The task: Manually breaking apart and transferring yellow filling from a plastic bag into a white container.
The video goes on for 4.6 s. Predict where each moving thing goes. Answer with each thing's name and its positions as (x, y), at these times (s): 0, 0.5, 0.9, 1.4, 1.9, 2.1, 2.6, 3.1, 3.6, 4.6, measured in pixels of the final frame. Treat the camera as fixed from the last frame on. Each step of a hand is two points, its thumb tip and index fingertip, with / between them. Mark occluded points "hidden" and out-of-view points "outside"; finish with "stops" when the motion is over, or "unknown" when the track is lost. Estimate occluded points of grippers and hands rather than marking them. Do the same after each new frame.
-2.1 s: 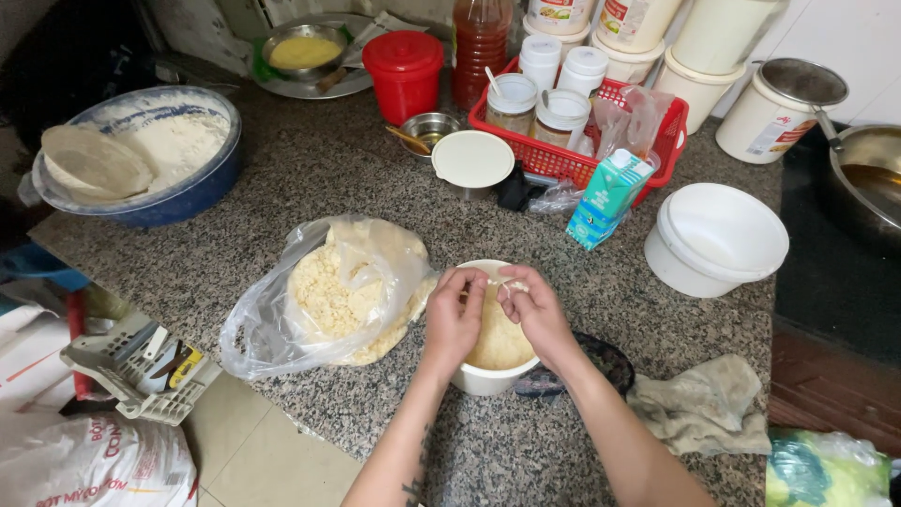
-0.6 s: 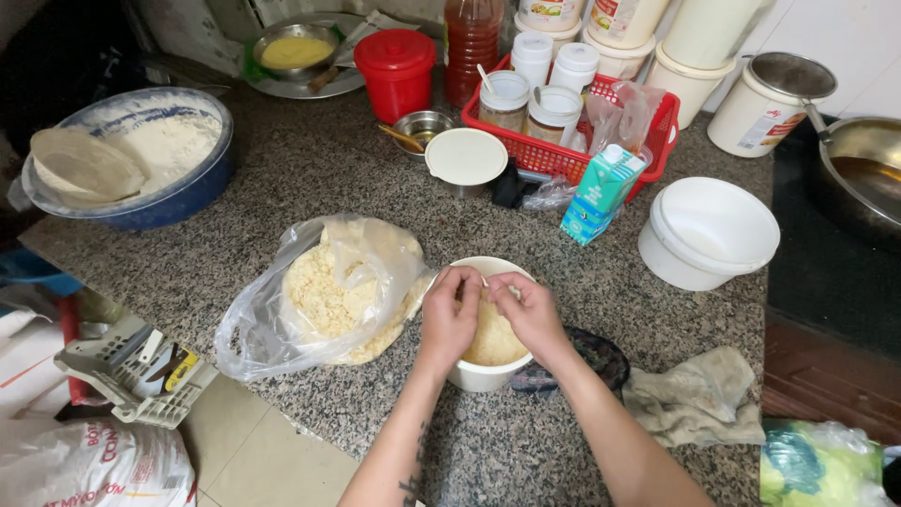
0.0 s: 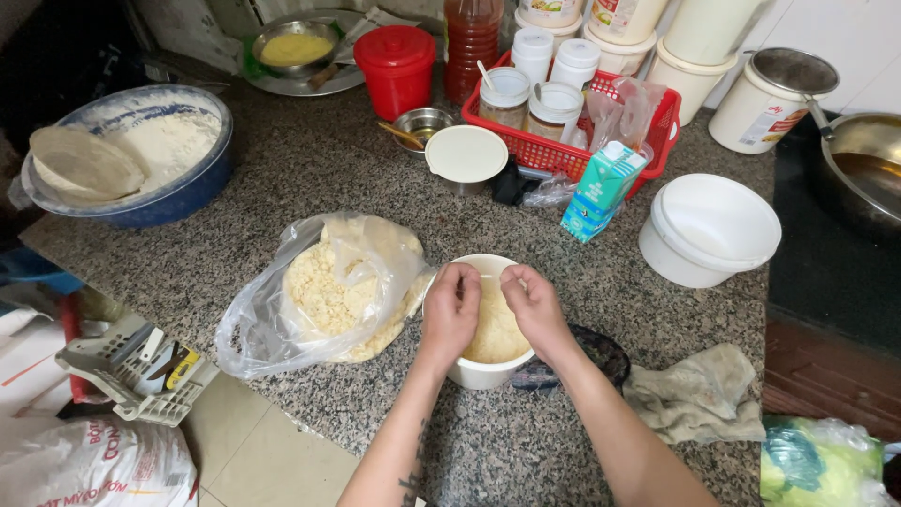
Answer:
right hand: (509, 279)/(501, 278) (496, 282)/(492, 279) (493, 282)/(491, 279) (495, 279)/(492, 276) (508, 274)/(501, 271) (502, 275)/(497, 273) (503, 295)/(509, 253) (499, 285)/(483, 273) (509, 274)/(506, 249) (502, 276)/(492, 275)

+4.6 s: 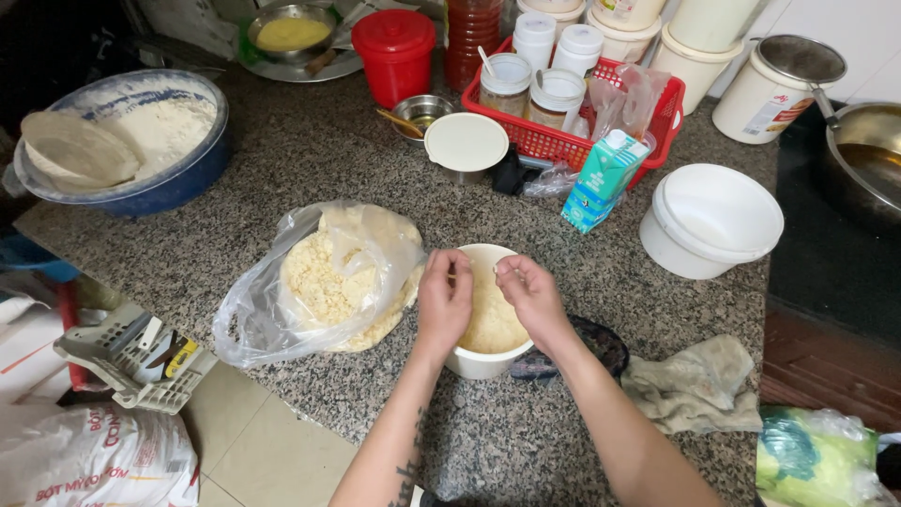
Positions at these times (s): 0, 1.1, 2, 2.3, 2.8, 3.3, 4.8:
left hand: (465, 264)/(468, 267) (477, 268)/(480, 272) (496, 276)/(492, 276) (477, 268)/(481, 274) (483, 272)/(482, 278) (485, 272)/(487, 279) (480, 268)/(486, 270)
right hand: (505, 268)/(495, 267) (502, 274)/(496, 270) (511, 265)/(503, 265) (522, 260)/(512, 260) (502, 271)/(496, 270) (500, 270)/(495, 271) (507, 278)/(500, 249)

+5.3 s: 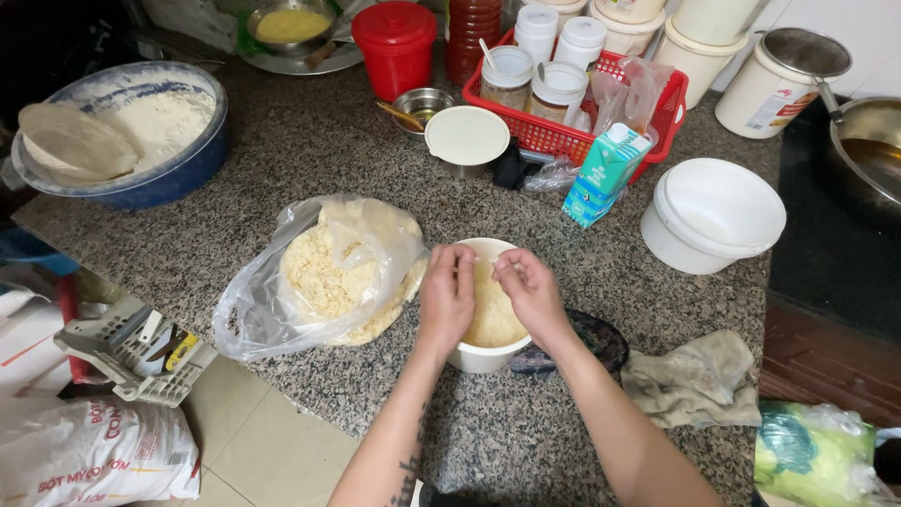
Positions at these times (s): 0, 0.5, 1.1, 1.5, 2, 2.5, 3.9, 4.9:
left hand: (466, 256)/(473, 261) (475, 259)/(479, 264) (467, 257)/(471, 261) (483, 267)/(482, 271) (456, 259)/(461, 263) (482, 276)/(481, 255) (478, 264)/(479, 270) (462, 258)/(466, 261)
right hand: (501, 262)/(494, 263) (502, 263)/(497, 264) (499, 265)/(495, 260) (495, 269)/(491, 264) (511, 260)/(505, 259) (507, 276)/(501, 243) (490, 268)/(482, 271) (514, 255)/(503, 259)

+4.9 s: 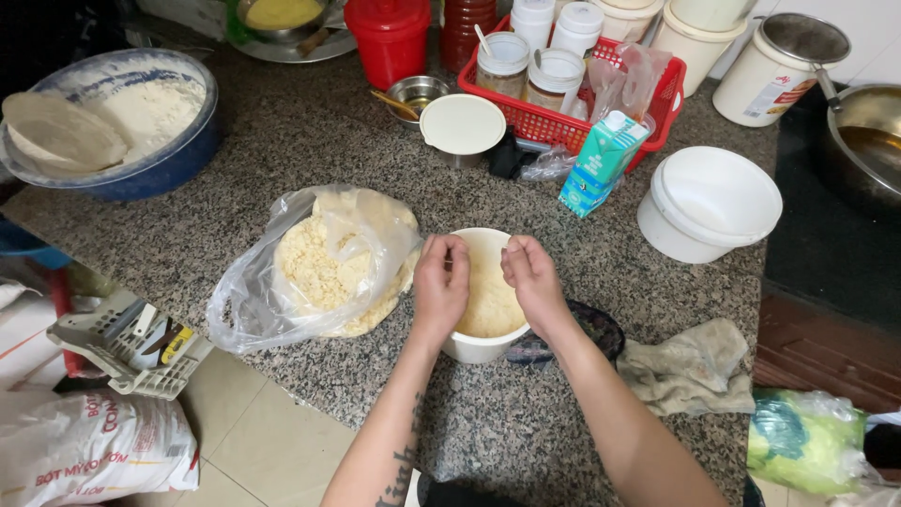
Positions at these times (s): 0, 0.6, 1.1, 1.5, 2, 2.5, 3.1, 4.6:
left hand: (461, 249)/(466, 252) (476, 252)/(480, 255) (480, 256)/(481, 263) (484, 260)/(483, 264) (467, 257)/(468, 257) (471, 260)/(481, 259) (480, 255)/(485, 252) (465, 246)/(470, 252)
right hand: (514, 245)/(503, 250) (518, 240)/(509, 249) (490, 258)/(487, 255) (493, 255)/(490, 253) (512, 249)/(503, 252) (507, 266)/(499, 235) (504, 256)/(498, 233) (499, 250)/(492, 252)

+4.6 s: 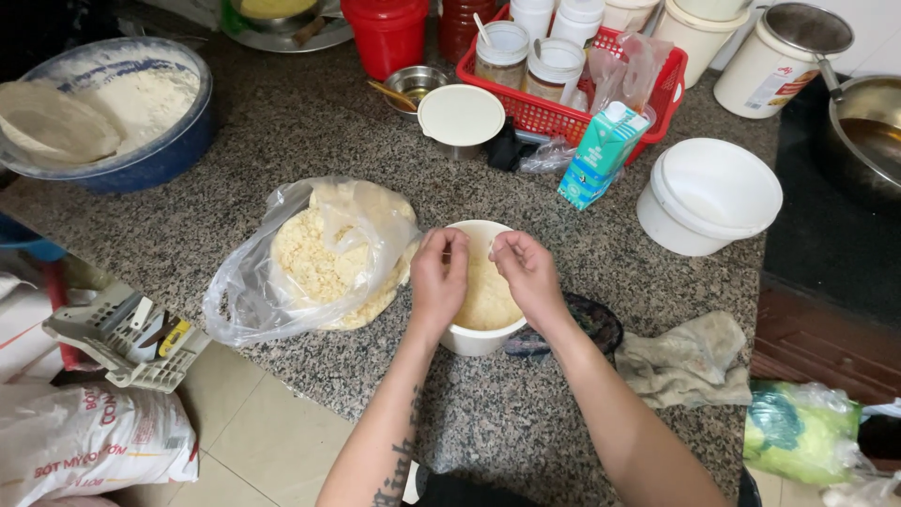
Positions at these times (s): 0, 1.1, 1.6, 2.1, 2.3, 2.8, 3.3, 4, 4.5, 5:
handful of pale yellow filling: (493, 252) (498, 249) (491, 248) (489, 248) (485, 247) (491, 244) (500, 259) (473, 247) (483, 248) (494, 252)
left hand: (462, 240)/(467, 246) (467, 244)/(471, 249) (467, 241)/(474, 249) (490, 256)/(485, 258) (485, 257)/(482, 261) (470, 246)/(470, 253) (492, 264)/(491, 263) (461, 241)/(466, 244) (478, 252)/(476, 256) (472, 248)/(473, 254)
right hand: (497, 245)/(489, 246) (507, 242)/(499, 244) (496, 242)/(489, 244) (496, 240)/(488, 243) (490, 243)/(482, 246) (489, 247)/(494, 230) (505, 237)/(485, 230) (484, 253)/(477, 253) stops

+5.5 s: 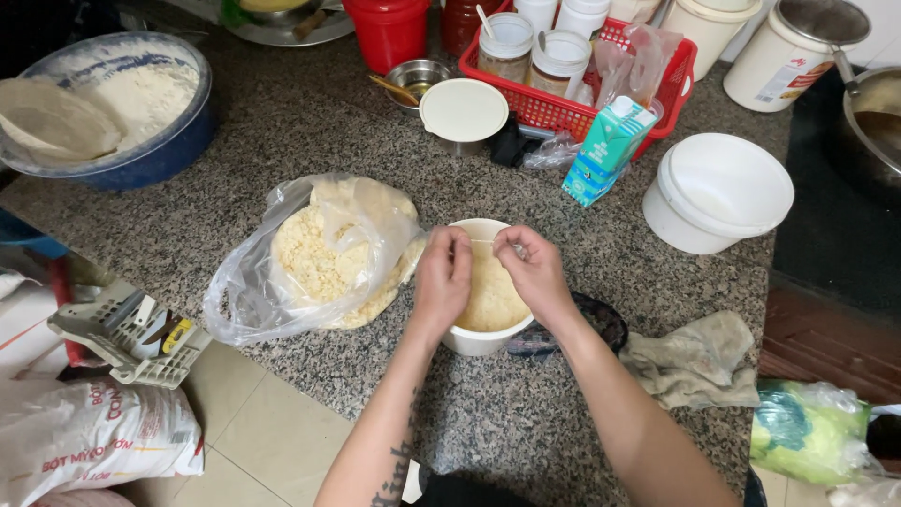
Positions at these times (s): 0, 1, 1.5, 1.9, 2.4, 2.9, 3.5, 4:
handful of pale yellow filling: (501, 246) (498, 252) (491, 252) (491, 251) (486, 248) (489, 255) (515, 260) (508, 260)
left hand: (466, 241)/(468, 245) (481, 249)/(481, 256) (488, 260)/(483, 263) (475, 259)/(474, 258) (477, 254)/(477, 255) (482, 261)/(481, 262) (467, 253)/(472, 248) (501, 276)/(501, 251)
right hand: (496, 247)/(491, 242) (491, 253)/(487, 251) (492, 254)/(488, 255) (498, 251)/(495, 251) (492, 251)/(486, 246) (497, 256)/(491, 257) (493, 263)/(497, 245) (529, 226)/(497, 227)

